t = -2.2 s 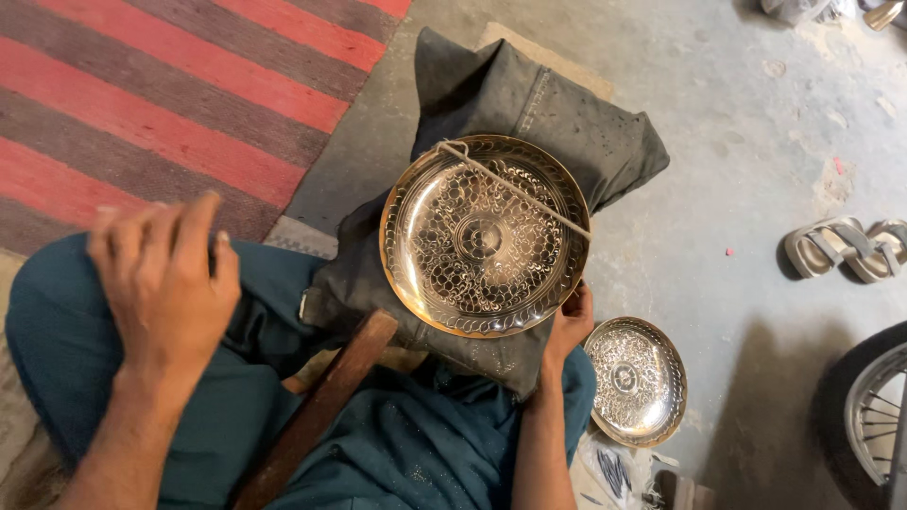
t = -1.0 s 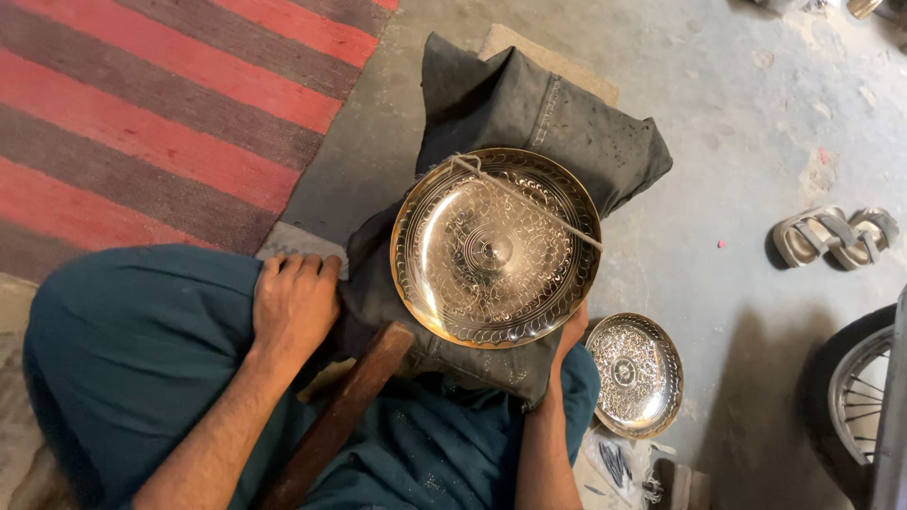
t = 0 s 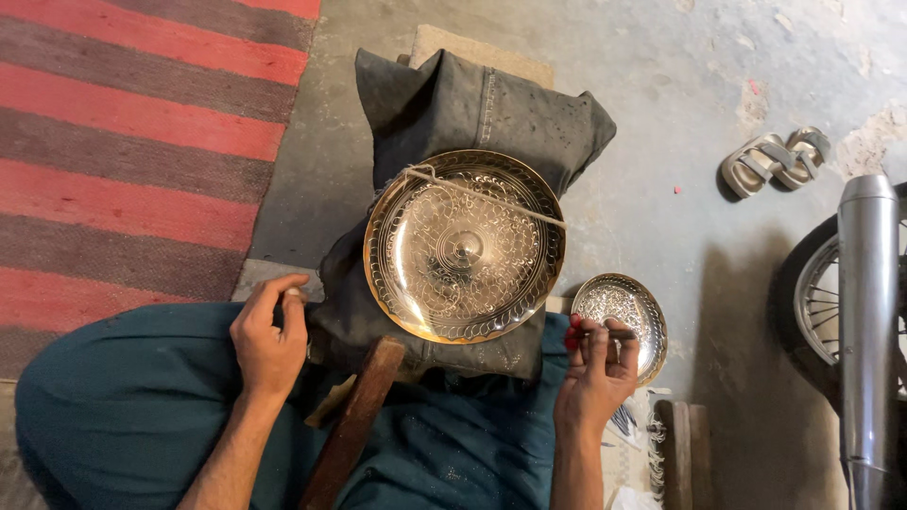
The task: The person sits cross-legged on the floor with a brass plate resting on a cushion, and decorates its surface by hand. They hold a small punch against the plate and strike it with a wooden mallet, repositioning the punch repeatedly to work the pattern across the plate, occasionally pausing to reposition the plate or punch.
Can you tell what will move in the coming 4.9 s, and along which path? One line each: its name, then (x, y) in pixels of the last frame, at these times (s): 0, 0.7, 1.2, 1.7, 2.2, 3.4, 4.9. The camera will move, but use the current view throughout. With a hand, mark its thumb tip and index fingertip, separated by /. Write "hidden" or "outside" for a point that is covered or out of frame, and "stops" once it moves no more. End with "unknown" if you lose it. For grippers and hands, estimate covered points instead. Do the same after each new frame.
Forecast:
dark wooden mallet stick: (354, 425) (354, 425) (348, 432) (340, 356) (329, 300) (321, 283) (321, 284)
small metal punch: (608, 333) (523, 291) (448, 253) stops
left hand: (291, 291)/(300, 276) (358, 302)/(356, 273) (368, 453)/(330, 406) (347, 398)/(323, 347) (326, 330)/(338, 248) (318, 289)/(343, 229) (304, 279)/(352, 228)
right hand: (603, 332)/(608, 323) (518, 299)/(521, 282) (448, 274)/(442, 252) (440, 270)/(439, 249) (441, 269)/(439, 243) (439, 269)/(443, 250) (441, 271)/(438, 253)

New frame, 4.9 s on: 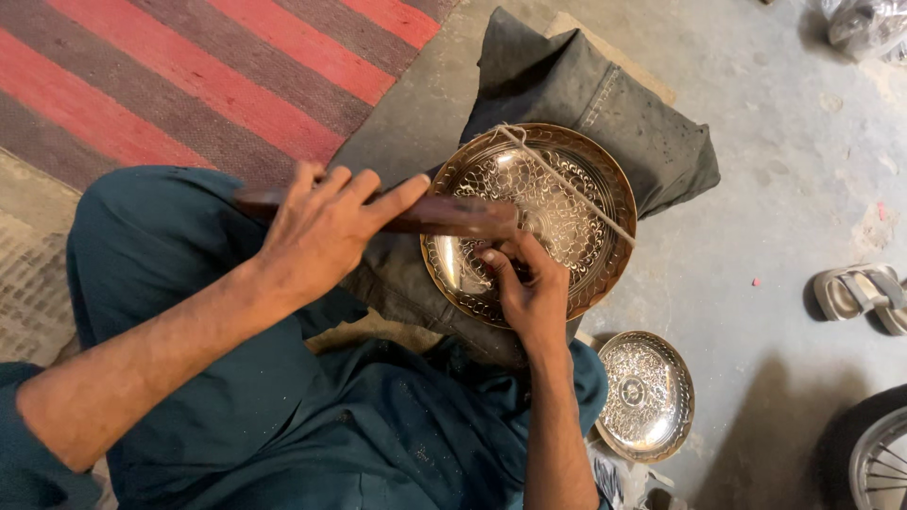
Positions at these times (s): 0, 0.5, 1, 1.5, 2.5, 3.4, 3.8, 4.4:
dark wooden mallet stick: (377, 211) (389, 200) (393, 211) (364, 205) (339, 383) (349, 371) (354, 293) (374, 224)
small metal punch: (499, 245) (498, 237) (501, 235) (495, 238) (637, 261) (506, 247) (501, 236) (499, 231)
left hand: (362, 208)/(425, 174) (379, 223)/(415, 158) (377, 244)/(417, 169) (361, 201)/(416, 166) (426, 262)/(408, 245) (364, 378)/(360, 337) (352, 351)/(346, 292) (362, 254)/(390, 179)
right hand: (488, 254)/(492, 236) (488, 253)/(492, 236) (490, 246)/(499, 225) (483, 247)/(486, 222) (631, 267)/(632, 253) (506, 257)/(509, 235) (491, 246)/(495, 226) (488, 245)/(500, 218)

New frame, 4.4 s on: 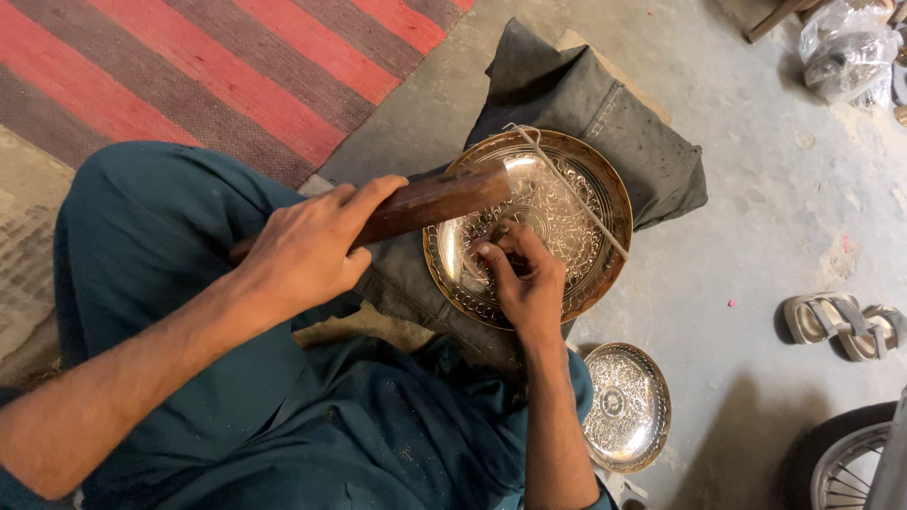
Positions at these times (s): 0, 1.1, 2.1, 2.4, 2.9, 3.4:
dark wooden mallet stick: (376, 218) (372, 209) (374, 207) (374, 203) (386, 199) (372, 201)
left hand: (360, 248)/(394, 176) (365, 211)/(419, 166) (367, 211)/(418, 170) (372, 217)/(417, 163) (363, 209)/(420, 168) (369, 206)/(419, 165)

